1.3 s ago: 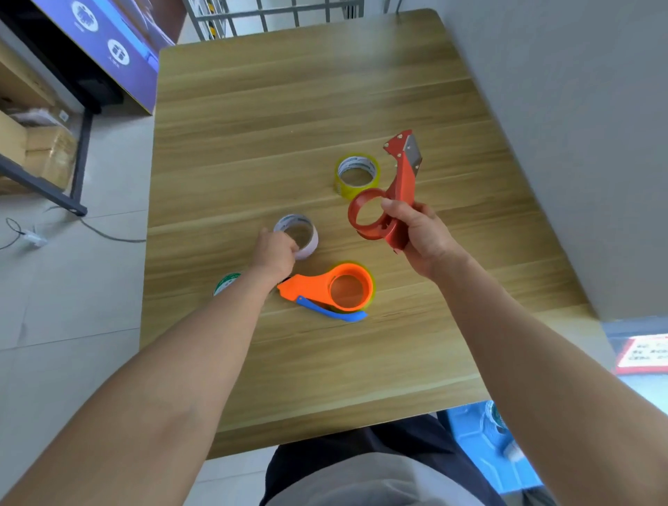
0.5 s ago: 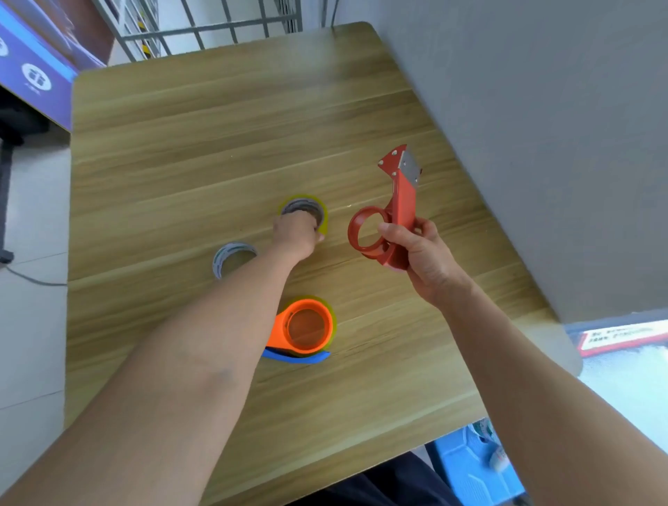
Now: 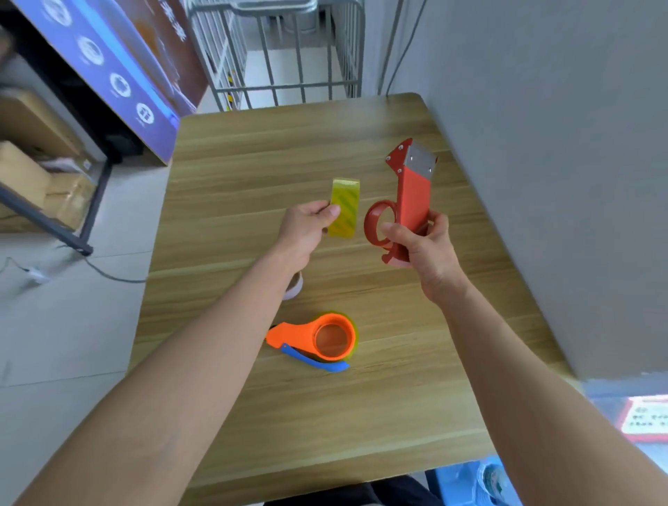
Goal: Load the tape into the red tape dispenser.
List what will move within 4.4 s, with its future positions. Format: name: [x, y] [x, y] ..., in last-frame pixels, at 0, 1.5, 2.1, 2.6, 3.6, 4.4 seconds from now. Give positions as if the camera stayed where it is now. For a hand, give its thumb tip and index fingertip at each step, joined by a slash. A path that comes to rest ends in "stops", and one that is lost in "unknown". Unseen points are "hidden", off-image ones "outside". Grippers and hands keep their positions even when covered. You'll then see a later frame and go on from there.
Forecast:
red tape dispenser: [408, 203] [322, 205] [313, 201] [310, 204] [272, 232] [267, 229]
yellowish roll of clear tape: [343, 208] [256, 254] [244, 259] [238, 272] [221, 258] [229, 256]
left hand: [337, 208]/[334, 205] [272, 247]/[261, 210] [275, 281]/[268, 210] [257, 269]/[251, 219] [216, 229]/[229, 217] [264, 261]/[222, 215]
right hand: [382, 224]/[415, 212] [298, 230]/[332, 213] [288, 227]/[326, 208] [286, 230]/[324, 208] [261, 274]/[279, 238] [253, 272]/[264, 244]

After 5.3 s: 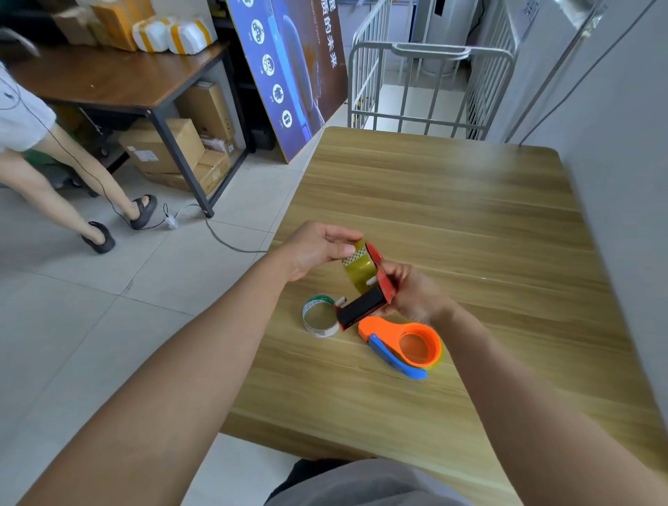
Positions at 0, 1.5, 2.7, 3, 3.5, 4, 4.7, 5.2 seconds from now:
yellowish roll of clear tape: [360, 266] [344, 268] [343, 270] [351, 264] [357, 262] hidden hidden hidden
left hand: [351, 249]/[358, 236] [335, 242]/[343, 239] [335, 241]/[339, 242] [333, 229]/[337, 237] [350, 238]/[346, 236] [339, 238]/[341, 233] [333, 218]/[333, 205] [313, 206]/[304, 189]
right hand: [377, 307]/[368, 290] [370, 305]/[367, 296] [368, 314]/[358, 295] [381, 312]/[362, 284] [370, 311]/[357, 287] [373, 299]/[370, 287] [369, 290]/[372, 291] [364, 281]/[368, 284]

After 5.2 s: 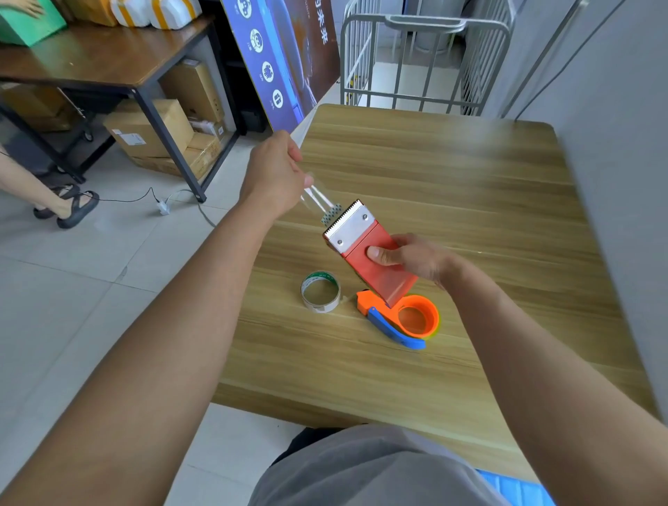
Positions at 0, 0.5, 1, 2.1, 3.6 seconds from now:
red tape dispenser: [369, 252] [386, 260] [392, 239] [473, 256] [499, 311]
left hand: [312, 176]/[302, 158] [346, 231]/[362, 222] [376, 244]/[385, 209] [447, 263]/[451, 238] [425, 270]/[434, 264]
right hand: [363, 252]/[368, 255] [369, 243]/[377, 258] [380, 229]/[382, 245] [470, 258]/[473, 261] [487, 321]/[510, 313]

